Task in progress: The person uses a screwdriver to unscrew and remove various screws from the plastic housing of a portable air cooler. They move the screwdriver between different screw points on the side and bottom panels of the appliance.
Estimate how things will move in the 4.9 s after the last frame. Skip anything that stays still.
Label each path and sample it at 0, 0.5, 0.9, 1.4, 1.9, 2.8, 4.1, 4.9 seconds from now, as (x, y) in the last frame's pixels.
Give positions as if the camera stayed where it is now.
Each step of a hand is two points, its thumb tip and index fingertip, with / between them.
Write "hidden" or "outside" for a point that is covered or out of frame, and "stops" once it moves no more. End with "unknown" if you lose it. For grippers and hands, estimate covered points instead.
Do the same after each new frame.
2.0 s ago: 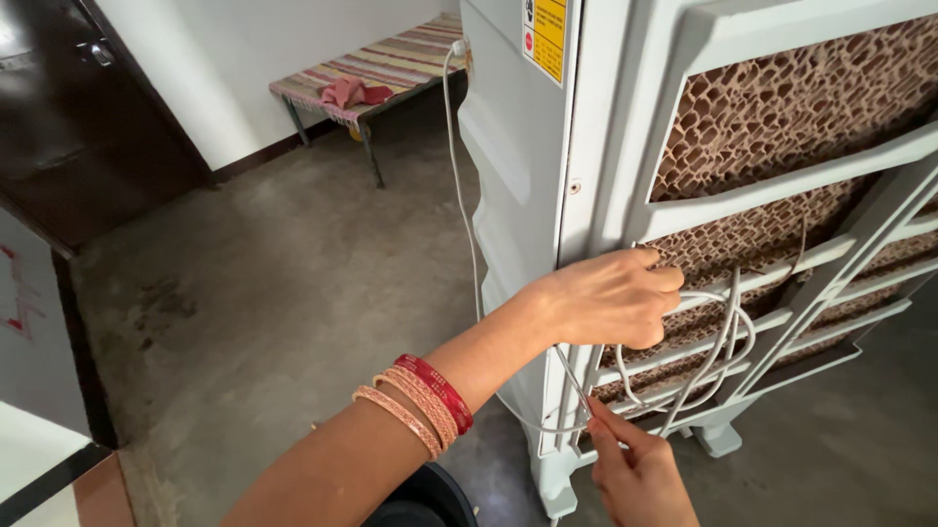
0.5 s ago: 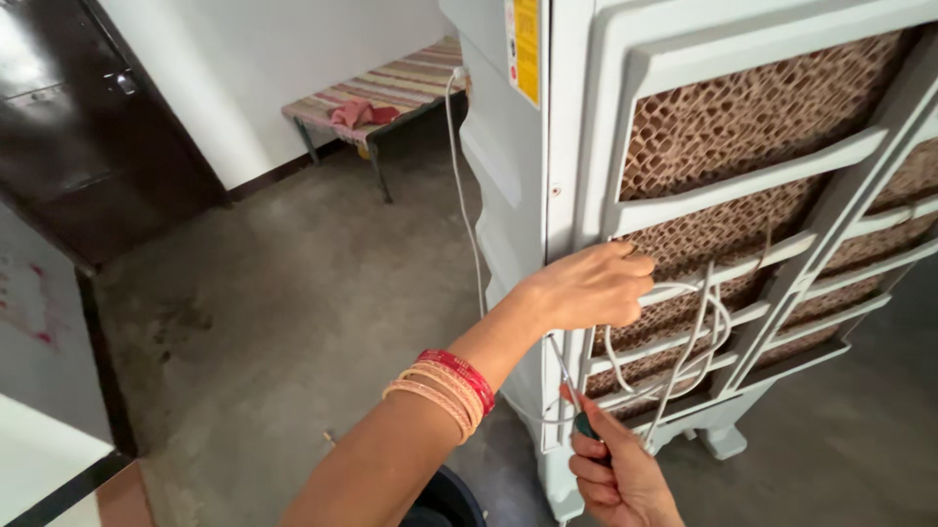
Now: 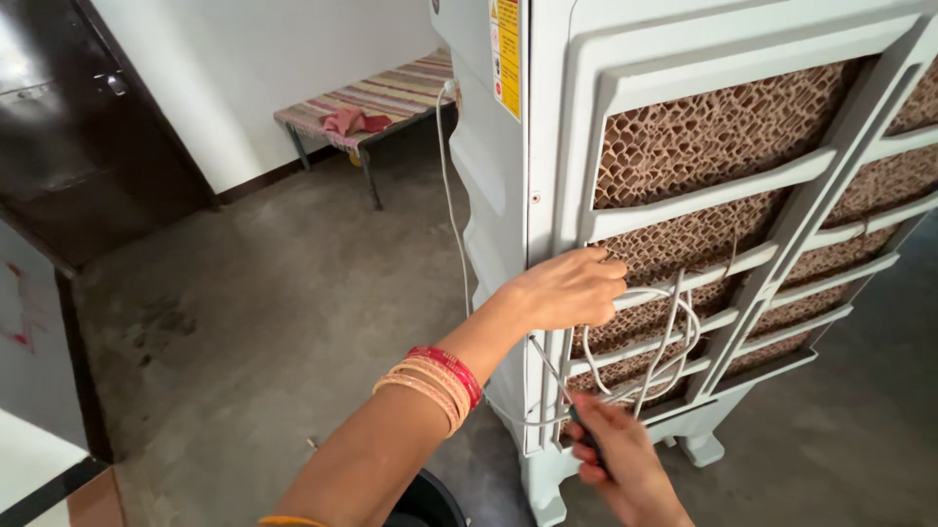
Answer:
green-handled screwdriver: (573, 408) (578, 386) (561, 405) (580, 404) (573, 380) (581, 412) stops
small metal screw: hidden (531, 329) (537, 331) (545, 334) (551, 336) (540, 342) (551, 346) (543, 344)
left hand: (586, 311)/(572, 312) (577, 300)/(569, 304) (582, 298)/(575, 301) (594, 320)/(588, 318) (574, 383)/(582, 389) (568, 378)/(582, 386) (556, 374)/(574, 382) (570, 380)/(586, 396)
right hand: (572, 428)/(561, 410) (566, 418)/(566, 396) (551, 428)/(558, 400) (570, 423)/(567, 405) (580, 417)/(573, 409) (593, 418)/(599, 406) (597, 435)/(585, 423) (590, 428)/(599, 403)

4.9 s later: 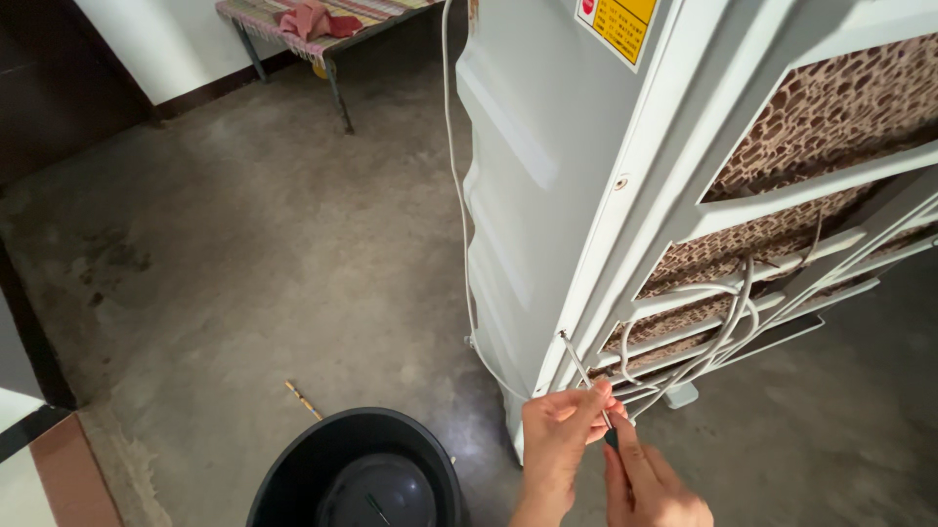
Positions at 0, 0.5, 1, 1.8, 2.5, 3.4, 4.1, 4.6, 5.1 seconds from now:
green-handled screwdriver: (608, 429) (601, 434) (610, 432) (609, 432) (603, 431) (615, 440) (624, 430) (623, 434) (642, 437)
left hand: (598, 384)/(615, 403) (581, 387)/(606, 401) (591, 384)/(608, 392) (590, 379)/(614, 389) (580, 381)/(604, 391) (582, 387)/(604, 391) (591, 380)/(620, 393) (584, 380)/(607, 377) (566, 348)/(581, 350)
right hand: (616, 442)/(626, 408) (606, 453)/(613, 419) (634, 448)/(610, 432) (621, 451)/(597, 434) (615, 453)/(599, 432) (626, 463)/(623, 437) (632, 455)/(642, 427) (637, 456)/(636, 430) (656, 461)/(659, 432)

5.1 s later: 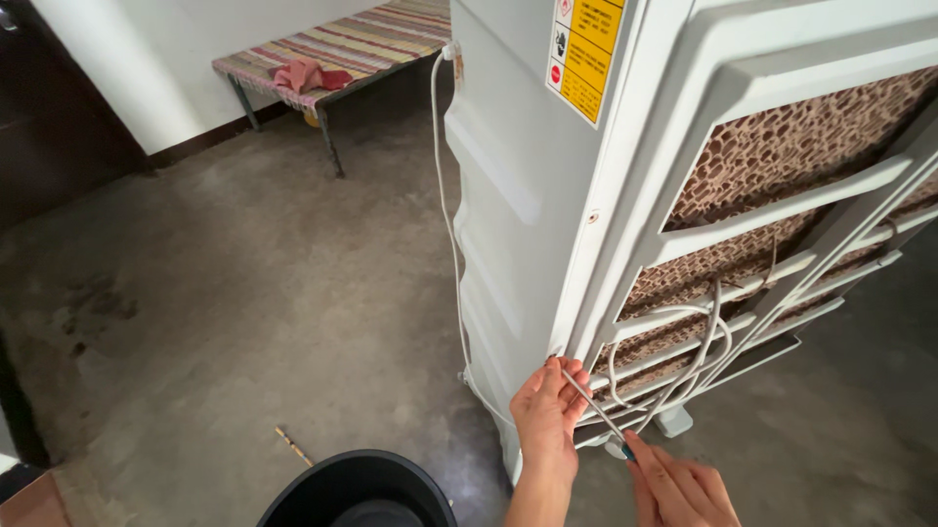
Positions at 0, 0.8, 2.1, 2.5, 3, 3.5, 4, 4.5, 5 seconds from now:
green-handled screwdriver: (624, 444) (660, 476) outside (621, 521) (670, 488) (732, 444) (833, 492) (868, 366) (789, 322)
small metal screw: (555, 357) (533, 379) hidden hidden hidden hidden hidden hidden hidden
left hand: (552, 362)/(567, 363) (519, 385)/(529, 397) (545, 454)/(526, 434) (541, 445)/(529, 430) (571, 393)/(544, 377) (612, 389)/(557, 382) (658, 391)/(573, 410) (660, 376)/(592, 401) (721, 349)/(650, 359)
right hand: (638, 466)/(639, 437) (664, 491)/(674, 468) outside (605, 524)/(605, 510) (579, 397)/(558, 381) (592, 414)/(573, 401) (820, 491)/(809, 492) (856, 358)/(851, 370) (788, 334)/(788, 298)

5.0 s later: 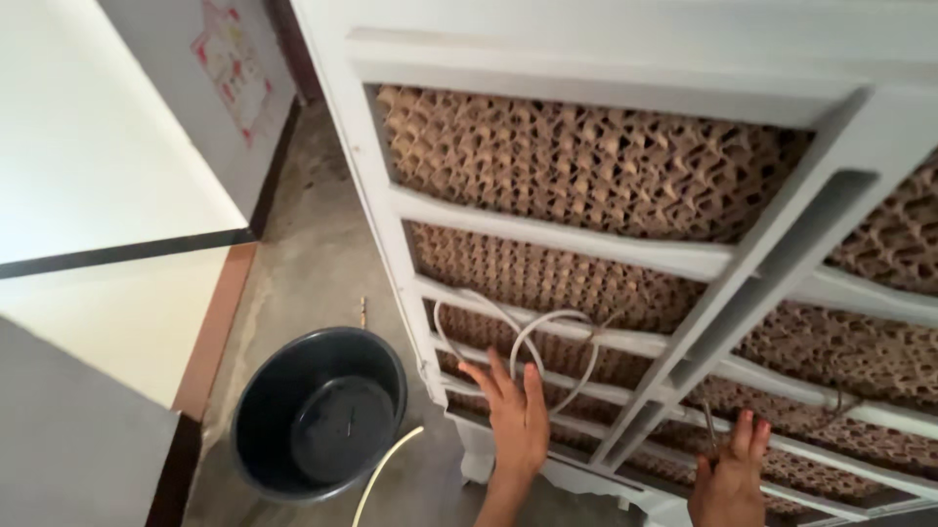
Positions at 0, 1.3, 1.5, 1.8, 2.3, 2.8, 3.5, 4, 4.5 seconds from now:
green-handled screwdriver: (714, 446) hidden hidden hidden hidden hidden (785, 509) (758, 492) (785, 512)
left hand: (530, 370)/(492, 350) (675, 416)/(598, 369) (723, 429)/(642, 374) (720, 414)/(649, 367) (698, 398)/(642, 363) (690, 405)/(651, 381) (741, 507)/(727, 496) (711, 495)/(692, 484) (727, 499)/(709, 491)
right hand: (704, 457)/(732, 426) (746, 448)/(762, 439) (737, 429)/(753, 421) (771, 421)/(788, 416) (796, 395)/(807, 386) (764, 422)/(768, 418) (785, 518)/(772, 500) (762, 505)/(749, 504) outside/(786, 514)

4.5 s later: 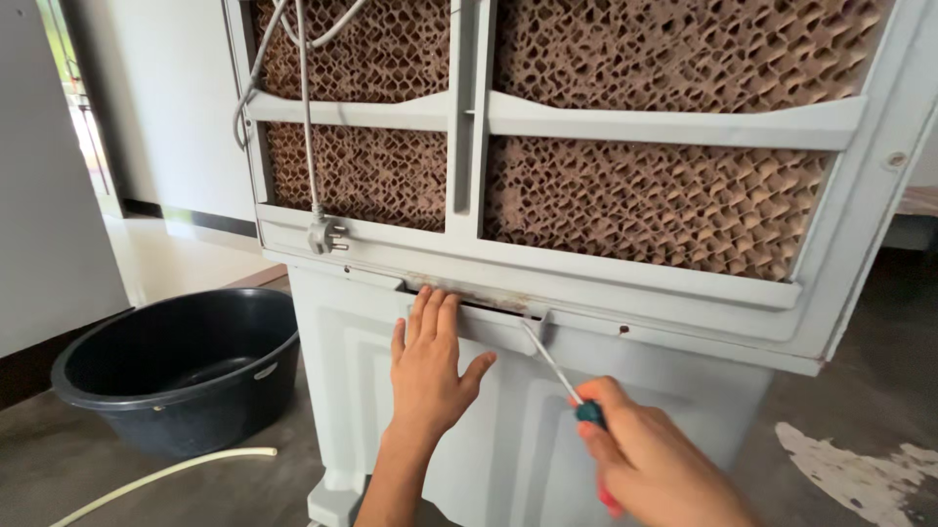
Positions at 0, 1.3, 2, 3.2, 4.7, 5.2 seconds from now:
green-handled screwdriver: (582, 405) (608, 406) (602, 409) (587, 411) (572, 414) (563, 415)
left hand: (491, 354)/(452, 297) (506, 398)/(485, 324) (505, 402)/(483, 321) (491, 397)/(476, 328) stops
right hand: (593, 440)/(590, 422) (594, 418)/(605, 375) (587, 420)/(597, 378) (593, 405)/(579, 395) (563, 417)/(567, 401) (550, 412)/(557, 395)

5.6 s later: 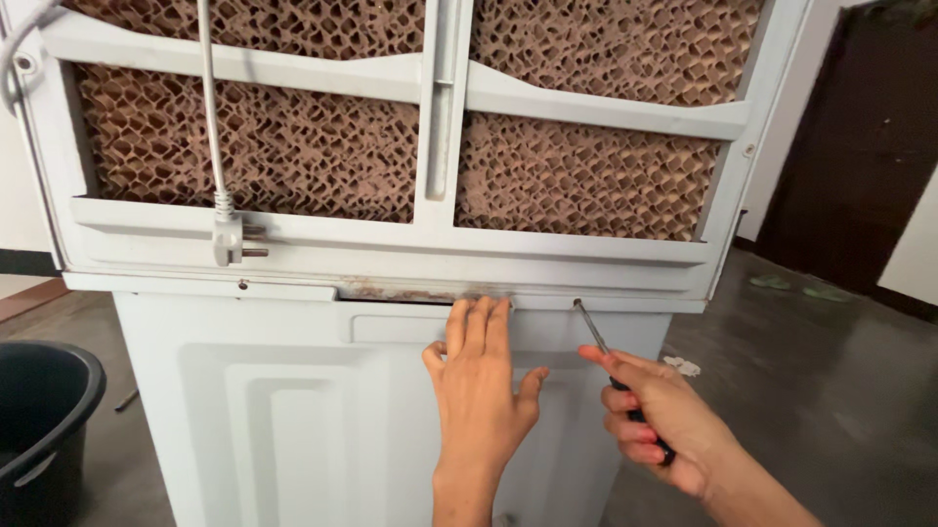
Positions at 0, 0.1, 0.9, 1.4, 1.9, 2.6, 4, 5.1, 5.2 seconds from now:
green-handled screwdriver: (616, 373) (617, 369) (559, 347) (629, 404) (625, 393) (623, 387) (630, 365) (613, 369) (607, 359)
left hand: (541, 375)/(501, 303) (538, 379)/(500, 304) (535, 384)/(502, 335) (531, 382)/(508, 350) (540, 383)/(517, 353) (539, 379)/(515, 351) (536, 391)/(511, 366) (550, 391)/(528, 369) (552, 393)/(528, 371)
right hand: (609, 360)/(579, 360) (609, 355)/(585, 354) (577, 374)/(572, 347) (618, 409)/(611, 379) (615, 397)/(610, 365) (637, 379)/(613, 365) (637, 352)/(609, 359) (608, 377)/(602, 361) (607, 387)/(609, 349)

